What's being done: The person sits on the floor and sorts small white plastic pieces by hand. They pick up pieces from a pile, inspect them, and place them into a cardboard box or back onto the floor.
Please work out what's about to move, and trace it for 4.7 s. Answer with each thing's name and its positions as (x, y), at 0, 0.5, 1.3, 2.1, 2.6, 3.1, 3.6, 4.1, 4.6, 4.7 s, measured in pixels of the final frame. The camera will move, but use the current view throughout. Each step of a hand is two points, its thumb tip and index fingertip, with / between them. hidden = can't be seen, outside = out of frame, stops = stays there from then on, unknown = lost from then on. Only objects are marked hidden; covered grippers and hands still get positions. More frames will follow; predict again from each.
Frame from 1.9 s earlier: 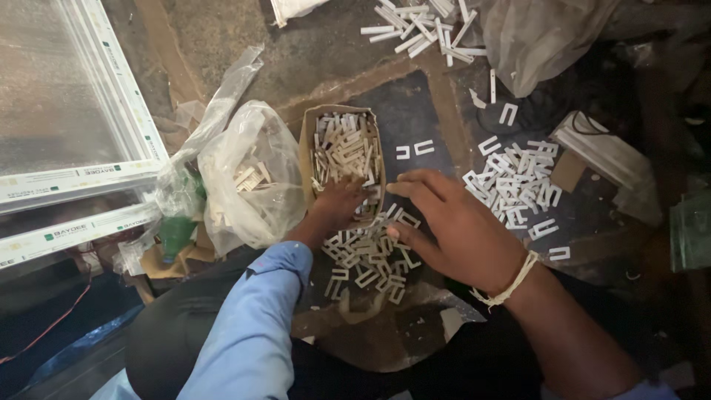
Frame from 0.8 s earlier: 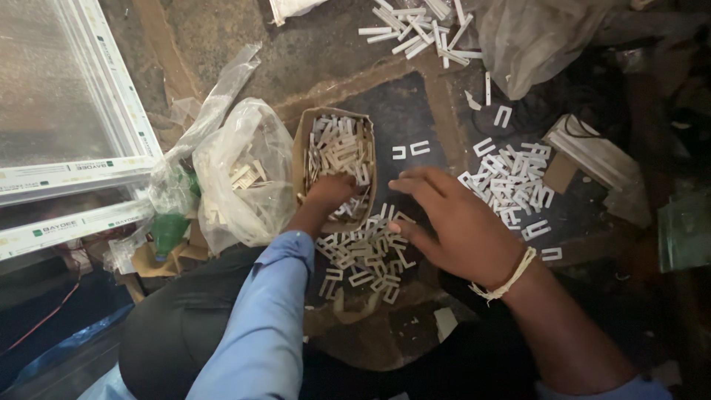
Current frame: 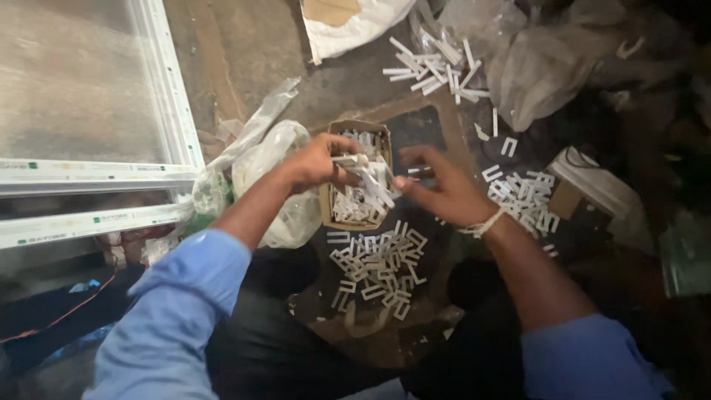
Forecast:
handful of white plastic pieces: (367, 178) (370, 189) (378, 176) (380, 173) (379, 178) (389, 195) (386, 198) (390, 199) (378, 191) (371, 188)
left hand: (360, 182)/(367, 160) (365, 183)/(369, 169) (350, 162)/(363, 152) (342, 167)/(356, 158) (345, 157)/(375, 168) (376, 186)/(390, 199) (367, 179)/(387, 177) (392, 195)/(388, 176) (383, 191)/(385, 177) (374, 183)/(376, 172)
right hand: (399, 183)/(400, 153) (381, 197)/(378, 179) (405, 175)/(409, 151) (415, 174)/(422, 154) (403, 185)/(409, 164) (390, 202)/(396, 174) (392, 210)/(382, 163) (384, 220)/(396, 168) (405, 199)/(410, 185) (416, 201)/(421, 186)

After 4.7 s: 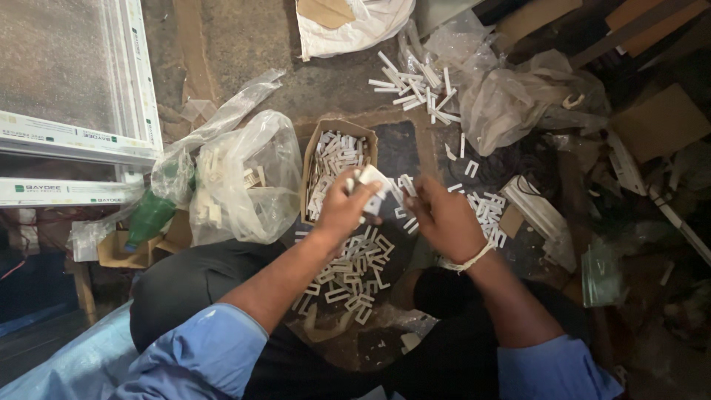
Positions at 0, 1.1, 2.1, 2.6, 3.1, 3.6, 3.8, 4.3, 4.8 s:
handful of white plastic pieces: (368, 187) (351, 167) (380, 216) (366, 199) (336, 164) (347, 174) (374, 208) (362, 203) (345, 185)
white U-shaped clip: (407, 186) (382, 246) hidden hidden hidden hidden hidden hidden hidden
long white U-shaped clip: hidden hidden hidden (408, 200) (393, 211) hidden hidden hidden hidden
long white U-shaped clip: hidden hidden hidden hidden hidden hidden hidden (413, 182) (386, 255)
left hand: (374, 181)/(373, 172) (359, 161)/(358, 153) (382, 221)/(384, 204) (375, 196)/(369, 194) (348, 158)/(346, 161) (358, 174)/(355, 173) (385, 210)/(384, 203) (377, 200)/(374, 197) (364, 178)/(359, 175)
right hand: (412, 204)/(417, 190) (397, 249)/(403, 243) (408, 189)/(399, 196) (422, 182)/(414, 182) (410, 196)/(407, 191) (396, 237)/(392, 212) (400, 211)/(394, 199) (435, 200)/(436, 192) (391, 240)/(396, 233)

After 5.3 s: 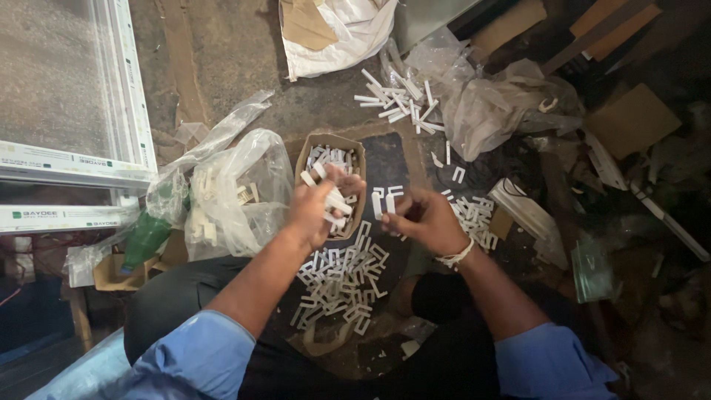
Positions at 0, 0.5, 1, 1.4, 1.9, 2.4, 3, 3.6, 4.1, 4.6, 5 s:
handful of white plastic pieces: (329, 194) (344, 191) (355, 195) (346, 202) (351, 210) (352, 200) (320, 199) (315, 205) (315, 212) (337, 201) (359, 203)
white U-shaped clip: hidden hidden (379, 214) (418, 226) hidden hidden hidden hidden hidden hidden hidden
left hand: (332, 167)/(343, 171) (346, 200)/(352, 175) (360, 201)/(367, 182) (360, 215)/(362, 198) (370, 225)/(365, 210) (374, 219)/(363, 209) (346, 202)/(335, 198) (342, 206)/(329, 204) (341, 215)/(329, 213) (356, 210)/(347, 198) (381, 216)/(368, 203)
right hand: (388, 218)/(398, 219) (374, 235)/(388, 211) (384, 215)/(388, 201) (425, 222)/(424, 211) (371, 243)/(373, 221) (387, 223)/(391, 220) (387, 225)/(409, 207) (373, 244)/(372, 239) (377, 216)/(368, 198) (376, 205)/(382, 206) (392, 225)/(384, 224)

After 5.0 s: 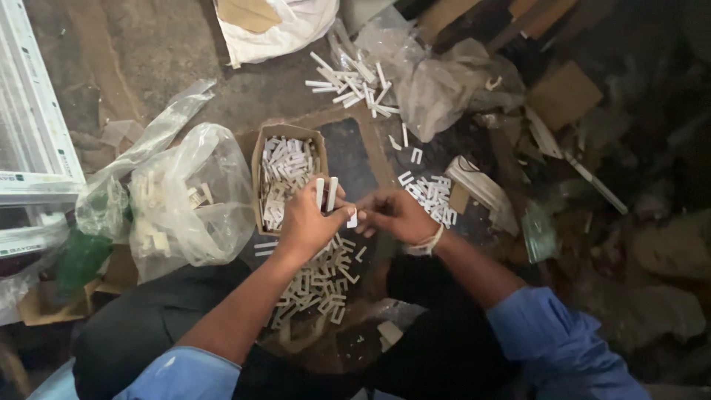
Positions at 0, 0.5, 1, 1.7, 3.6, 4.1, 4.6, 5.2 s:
small cardboard box of plastic pieces: (290, 178) (290, 178) (290, 178) (290, 178) (303, 190) (293, 183) stops
handful of white plastic pieces: (328, 197) (307, 202) (341, 203) (341, 262) hidden hidden hidden hidden
handful of white and cream plastic pieces: hidden hidden hidden hidden hidden (315, 173) (360, 182) (326, 168)
small white plastic piece: (352, 218) (350, 234) hidden hidden hidden hidden hidden hidden
left hand: (351, 208)/(337, 195) (334, 207)/(320, 208) (339, 199)/(347, 198) (301, 162)/(298, 165) unknown
right hand: (362, 215)/(354, 215) (354, 238)/(354, 236) (450, 169)/(457, 153) (359, 253)/(349, 237) (319, 195)/(292, 181) (309, 188)/(305, 159) (356, 192)/(347, 167) (316, 175)/(322, 155)

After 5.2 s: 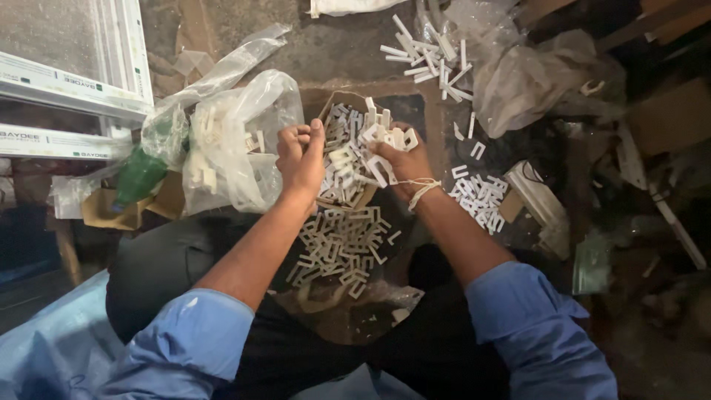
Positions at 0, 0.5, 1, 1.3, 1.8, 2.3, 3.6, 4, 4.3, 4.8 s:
handful of white and cream plastic pieces: (384, 142) (381, 147) (372, 158) (379, 152) (376, 159) (361, 151) (364, 144) (342, 147) (330, 144) (352, 144)
flat white plastic strip: hidden hidden hidden hidden hidden hidden (378, 133) (439, 92) outside hidden
left hand: (319, 124)/(308, 134) (328, 123)/(326, 109) (356, 130)/(363, 134) (366, 131)/(382, 142) (396, 163)/(397, 154) (361, 142)/(357, 130) (368, 137)/(366, 104) (337, 170)/(354, 140) (341, 144)/(344, 129) (359, 144)/(363, 126)
right hand: (373, 147)/(383, 127) (372, 148)/(371, 130) (363, 158)/(358, 151) (375, 151)/(368, 149) (416, 142)/(369, 156) (396, 137)/(365, 145) (383, 165)/(381, 152) (465, 109)/(454, 109) outside outside

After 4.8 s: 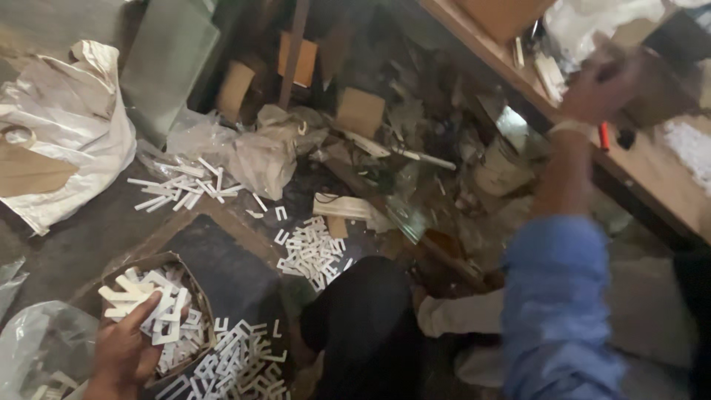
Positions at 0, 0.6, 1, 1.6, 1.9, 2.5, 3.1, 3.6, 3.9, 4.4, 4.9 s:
handful of white and cream plastic pieces: (144, 307) (201, 308) (202, 304) (186, 307) (180, 303) (193, 307) (183, 304) (167, 300) (164, 299) (177, 297) (154, 302)
white U-shaped clip: hidden hidden (226, 268) (253, 245) (259, 247) hidden hidden hidden hidden hidden hidden
white U-shaped clip: hidden hidden hidden hidden hidden hidden (222, 275) (245, 344) (247, 309) hidden hidden
white U-shaped clip: hidden hidden hidden hidden hidden hidden hidden hidden hidden (214, 303) (230, 273)
left hand: (150, 301)/(143, 286) (211, 309)/(197, 272) (212, 303)/(202, 267) (195, 298)/(175, 274) (188, 297)/(169, 270) (208, 297)/(191, 269) (192, 294)/(185, 270) (175, 290)/(159, 268) (177, 287)/(157, 269) (202, 289)/(179, 268) (167, 288)/(154, 271)
right hand: (594, 58)/(605, 49) (217, 284)/(218, 272) (229, 262)/(236, 261) (240, 243)/(237, 243) (265, 245)/(261, 240) (219, 305)/(209, 278) (231, 270)/(227, 270) (249, 334)/(246, 332) (250, 309)/(246, 303) (221, 303)/(220, 289) (232, 263)/(225, 273)

